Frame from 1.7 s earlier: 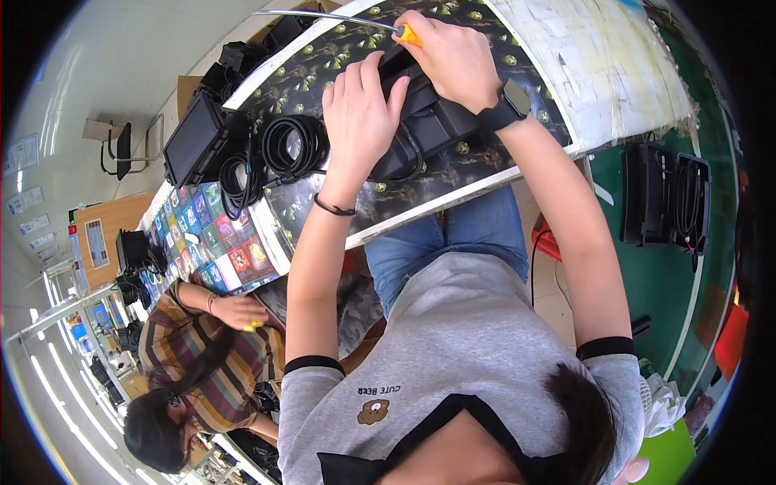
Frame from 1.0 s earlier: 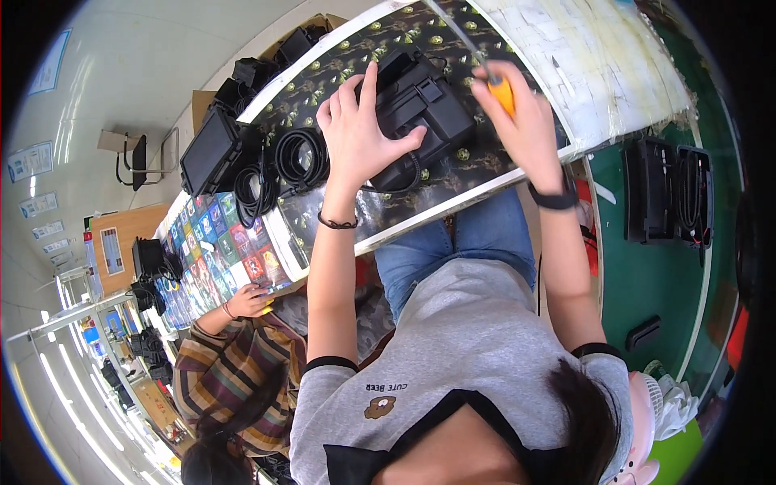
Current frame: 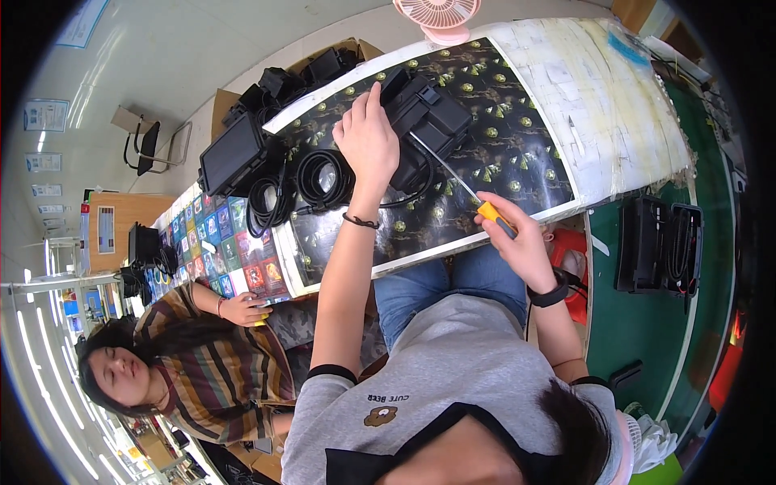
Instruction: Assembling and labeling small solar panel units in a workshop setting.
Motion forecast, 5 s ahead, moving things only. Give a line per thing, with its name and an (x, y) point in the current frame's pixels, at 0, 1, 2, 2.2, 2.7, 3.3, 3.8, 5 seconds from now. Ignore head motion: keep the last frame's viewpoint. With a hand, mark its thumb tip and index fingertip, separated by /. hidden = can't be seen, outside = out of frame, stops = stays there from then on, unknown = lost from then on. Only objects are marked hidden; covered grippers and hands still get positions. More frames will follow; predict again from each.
yellow-handled screwdriver: (477, 200) (457, 213) (574, 170) (523, 172) (494, 161) (513, 155) (520, 156) (574, 125)
black solar panel unit: (418, 125) (416, 124) (419, 162) (417, 164) (415, 169) (416, 160) (382, 191) (364, 211)
left hand: (382, 110)/(375, 86) (371, 114)/(371, 86) (366, 165)/(361, 139) (360, 177)/(352, 153) (409, 133)/(396, 110) (464, 110)/(459, 94) (435, 141)/(433, 128) (219, 168)/(193, 177)
right hand: (489, 221)/(482, 193) (465, 244)/(457, 213) (562, 210)/(556, 194) (514, 202)/(509, 187) (478, 195)/(480, 168) (498, 185)/(506, 157) (505, 179)/(530, 148) (571, 139)/(583, 129)

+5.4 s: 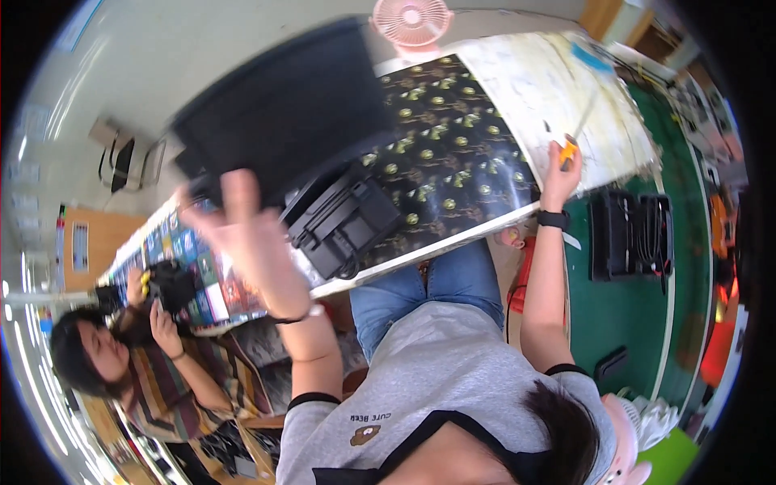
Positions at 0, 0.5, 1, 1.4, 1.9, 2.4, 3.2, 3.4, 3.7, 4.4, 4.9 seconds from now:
yellow-handled screwdriver: (575, 137) (548, 149) (442, 67) (479, 82) (497, 116) (422, 111) (534, 139) (540, 144) (517, 138) (499, 142) (500, 139)
black solar panel unit: (343, 221) (343, 221) (343, 221) (343, 221) (343, 221) (316, 235) (239, 248) stops
black solar panel unit: (281, 112) (431, 141) (420, 137) (428, 142) (421, 163) (421, 163) (421, 163) (416, 159) (394, 202) (386, 205) (386, 206)
coiled black cable: (241, 217) (241, 217) (241, 217) (244, 201) (353, 99) (373, 113) stops
coiled black cable: (286, 196) (286, 196) (286, 196) (286, 196) (286, 196) (276, 201) (224, 207) stops
small white-handled knife: (549, 132) (549, 132) (531, 125) (514, 119) (491, 112) (429, 128) (519, 140) (518, 147) (504, 150) (517, 133) (517, 131)
left hand: (247, 170)/(190, 177) (423, 159)/(381, 133) (275, 197)/(253, 178) (228, 205)/(216, 202) (325, 116)/(299, 89) (387, 236)/(388, 194) (477, 240)/(483, 201) (449, 232)/(450, 179) (364, 255)/(337, 191) (340, 249)/(326, 197) (336, 236)/(308, 204)
right hand: (552, 143)/(565, 137) (545, 140)/(554, 130) (450, 82)/(459, 65) (474, 94)/(484, 82) (497, 117)/(511, 104) (446, 128)/(452, 106) (527, 146)/(539, 133) (527, 155)/(538, 140) (515, 154)/(525, 137) (516, 149)/(520, 137) (526, 137)/(526, 134)

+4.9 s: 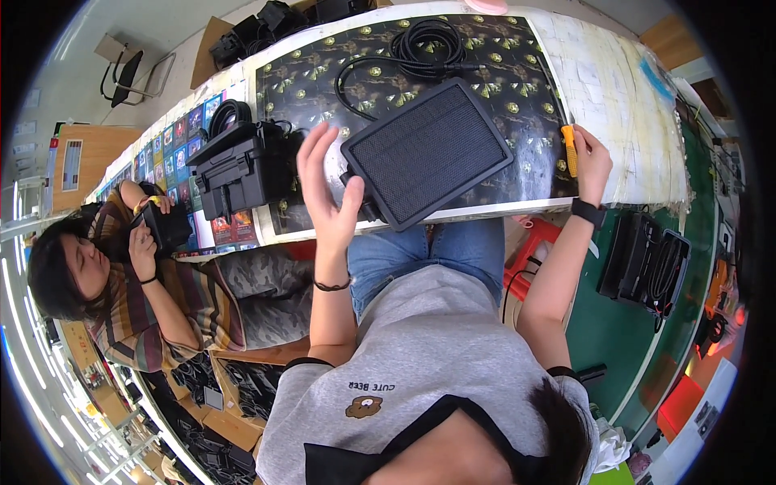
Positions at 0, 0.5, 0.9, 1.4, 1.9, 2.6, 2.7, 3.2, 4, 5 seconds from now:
black solar panel unit: (427, 154) (427, 154) (427, 155) (450, 158) stops
small white-handled knife: (575, 121) (575, 122) (596, 125) (428, 152) (413, 161) (412, 167) (411, 167) (411, 168) (409, 170) (406, 172)
left hand: (361, 175)/(334, 130) (352, 173)/(329, 136) (391, 177)/(349, 130) (415, 181)/(368, 132) (412, 183)/(372, 133) (397, 181)/(369, 135) (393, 181)/(368, 136) stops
right hand: (580, 130)/(580, 127) (577, 130)/(582, 121) (596, 132)/(599, 121) (454, 164)/(444, 150) (431, 174)/(424, 156) (422, 179)/(421, 157) (422, 177)/(421, 157) (424, 175)/(419, 157) (422, 177)/(419, 160) (419, 179)/(413, 165)

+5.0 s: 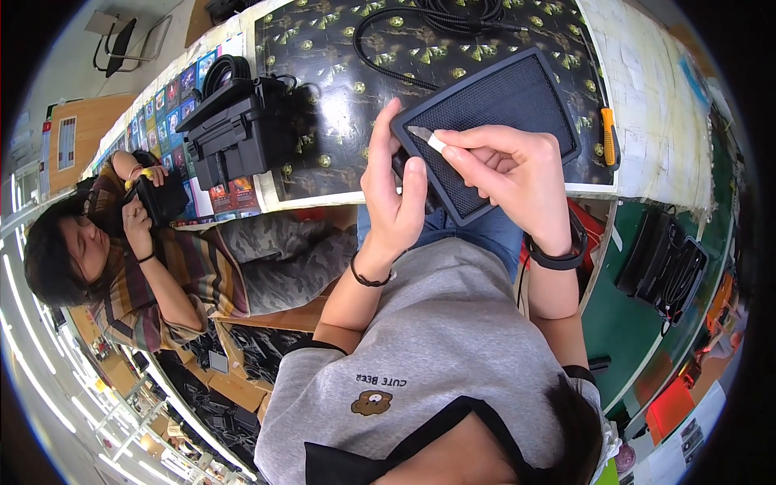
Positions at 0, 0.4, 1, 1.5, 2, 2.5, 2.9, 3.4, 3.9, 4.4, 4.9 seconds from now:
small white-handled knife: (435, 142) (439, 145) (453, 105) (449, 98) (444, 93) (446, 89) (450, 88) (453, 88) (459, 90) (460, 95) (461, 100)
left hand: (417, 158)/(390, 100) (418, 163)/(391, 106) (395, 148)/(402, 111) (359, 112)/(389, 106) (381, 116)/(381, 103) (360, 117)/(393, 97) (359, 123)/(386, 106) (325, 120)/(333, 118) (331, 129)/(342, 128) (285, 174)/(284, 171) (314, 193)/(310, 189)
right hand: (451, 152)/(445, 135) (456, 155)/(448, 138) (470, 115)/(459, 94) (465, 107)/(454, 88) (461, 103)/(449, 84) (462, 97)/(450, 79) (468, 98)/(454, 77) (472, 97)/(458, 76) (476, 100)/(465, 80) unknown

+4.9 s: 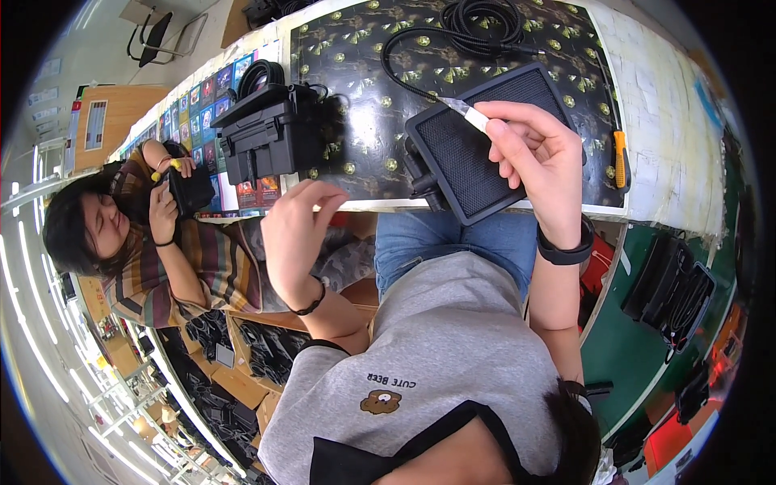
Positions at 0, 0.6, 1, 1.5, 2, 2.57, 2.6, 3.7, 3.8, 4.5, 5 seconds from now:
small white-handled knife: (474, 116) (454, 137) (449, 148) (449, 147) (459, 134) (450, 129) (450, 130) (458, 123) (468, 123) (481, 108) (480, 107)
left hand: (335, 195)/(332, 191) (412, 139)/(409, 96) (407, 140)/(410, 105) (406, 142)/(410, 104) (407, 143)/(411, 105) (406, 142)/(410, 105) (406, 143)/(410, 106) (406, 135)/(410, 103) (407, 134)/(409, 100) (412, 115)/(416, 105) (426, 117)/(409, 97)
right hand: (490, 125)/(478, 104) (471, 144)/(493, 151) (461, 154)/(490, 175) (459, 159)/(482, 172) (478, 147)/(473, 122) (471, 144)/(465, 121) (471, 144)/(465, 121) (482, 135)/(475, 115) (491, 131)/(485, 113) (501, 119)/(497, 101) (498, 118)/(496, 100)

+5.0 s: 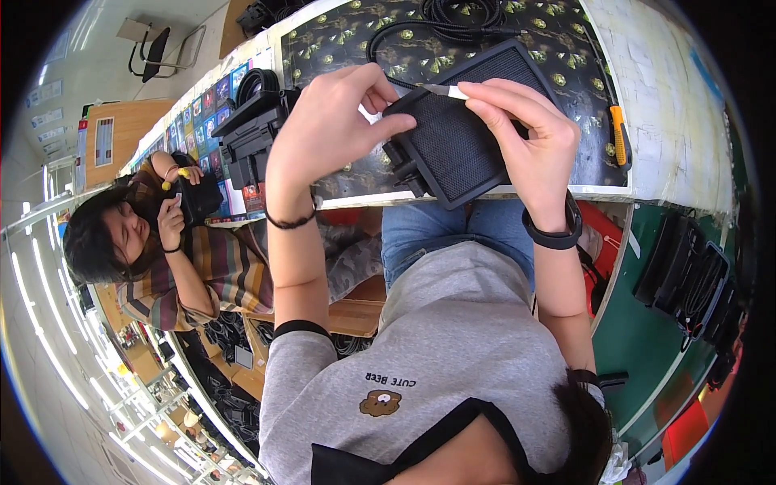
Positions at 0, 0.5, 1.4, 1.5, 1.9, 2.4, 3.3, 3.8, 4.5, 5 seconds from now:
small white-handled knife: (455, 92) (455, 85) (441, 101) (440, 103) (434, 110) (424, 114) (424, 111) (431, 107) (444, 99) (454, 93)
left hand: (405, 109)/(388, 92) (389, 102)/(383, 100) (389, 117)/(395, 114) (388, 120)/(393, 116) (379, 105)/(386, 88) (377, 108)/(380, 93) (375, 108)/(379, 93) (375, 106)/(379, 91) (405, 125)/(401, 120) (393, 161)/(386, 152)

